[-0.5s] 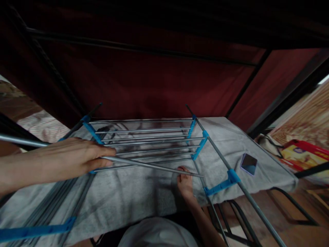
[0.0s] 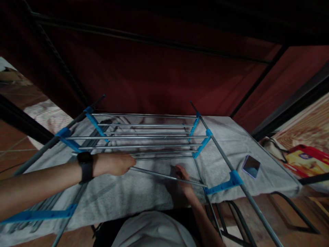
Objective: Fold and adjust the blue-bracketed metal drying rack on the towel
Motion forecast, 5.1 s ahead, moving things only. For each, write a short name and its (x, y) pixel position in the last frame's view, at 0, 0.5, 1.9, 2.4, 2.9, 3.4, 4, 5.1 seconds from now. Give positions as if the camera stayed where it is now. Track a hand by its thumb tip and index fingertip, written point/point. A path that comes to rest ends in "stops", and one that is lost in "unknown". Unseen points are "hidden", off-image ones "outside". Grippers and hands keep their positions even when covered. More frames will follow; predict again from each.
metal rack with blue brackets: (144, 146) (144, 146) (145, 146) (147, 141) (148, 137) stops
gray metal rod: (141, 170) hidden (128, 166) (128, 166) (128, 166) (128, 166) (140, 156) (155, 165)
right hand: (176, 175)/(176, 168) (163, 192)/(160, 191) (194, 156)/(196, 154) (192, 150)/(194, 152) (192, 147)/(193, 149) (191, 153)/(195, 149) (173, 178)/(168, 173) (172, 185)/(168, 182)

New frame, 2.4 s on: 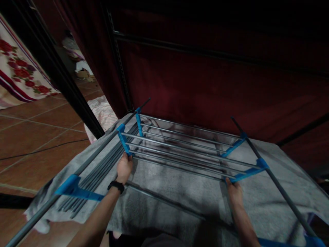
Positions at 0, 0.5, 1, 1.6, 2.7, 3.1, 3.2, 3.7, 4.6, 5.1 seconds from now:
gray metal rod: (177, 205) (177, 205) (177, 205) (192, 190) (208, 208) (210, 209) (210, 208) (211, 201) (178, 225) (199, 214)
left hand: (130, 157)/(131, 155) (132, 155)/(133, 152) (132, 160)/(130, 154) (157, 186)/(161, 183) (161, 205)/(165, 201) (162, 206)/(167, 202) (161, 205)/(167, 202) (162, 199)/(174, 196) (169, 219)/(175, 214) (162, 214)/(172, 210)
right hand: (226, 178)/(226, 179) (225, 172)/(225, 175) (223, 180)/(228, 175) (201, 207)/(195, 199) (198, 215)/(195, 209) (200, 218)/(196, 212) (200, 218)/(196, 211) (205, 214)/(198, 208) (203, 227)/(195, 220) (200, 220)/(194, 215)

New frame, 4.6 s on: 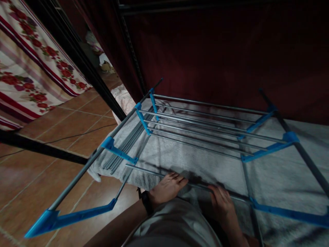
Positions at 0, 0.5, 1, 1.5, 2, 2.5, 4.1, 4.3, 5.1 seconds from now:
metal rack with blue brackets: (195, 134) (195, 134) (195, 134) (195, 134) (193, 131) (191, 130) (190, 131) (190, 130) hidden
gray metal rod: (182, 182) (174, 178) (175, 178) (178, 178) (178, 177) (178, 176) (178, 177) (177, 177) (189, 182)
left hand: (181, 186)/(188, 184) (176, 182)/(185, 180) (178, 182)/(186, 181) (182, 182)/(187, 182) (182, 181)/(188, 180) (180, 179)/(186, 179) (162, 177)/(168, 170) (148, 174)/(155, 167) (157, 175)/(165, 168)
right hand: (214, 198)/(207, 191) (211, 192)/(205, 187) (211, 192)/(206, 187) (222, 200)/(218, 191) (255, 206)/(254, 201) (253, 203)/(251, 201) (244, 199)/(249, 204) (244, 199)/(250, 205) unknown

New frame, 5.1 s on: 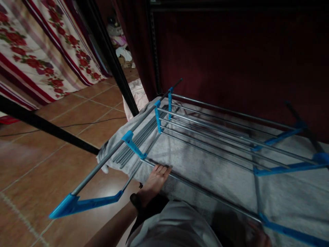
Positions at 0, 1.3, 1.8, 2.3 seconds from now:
left hand: (163, 176)/(172, 169) (134, 142)/(142, 153) unknown

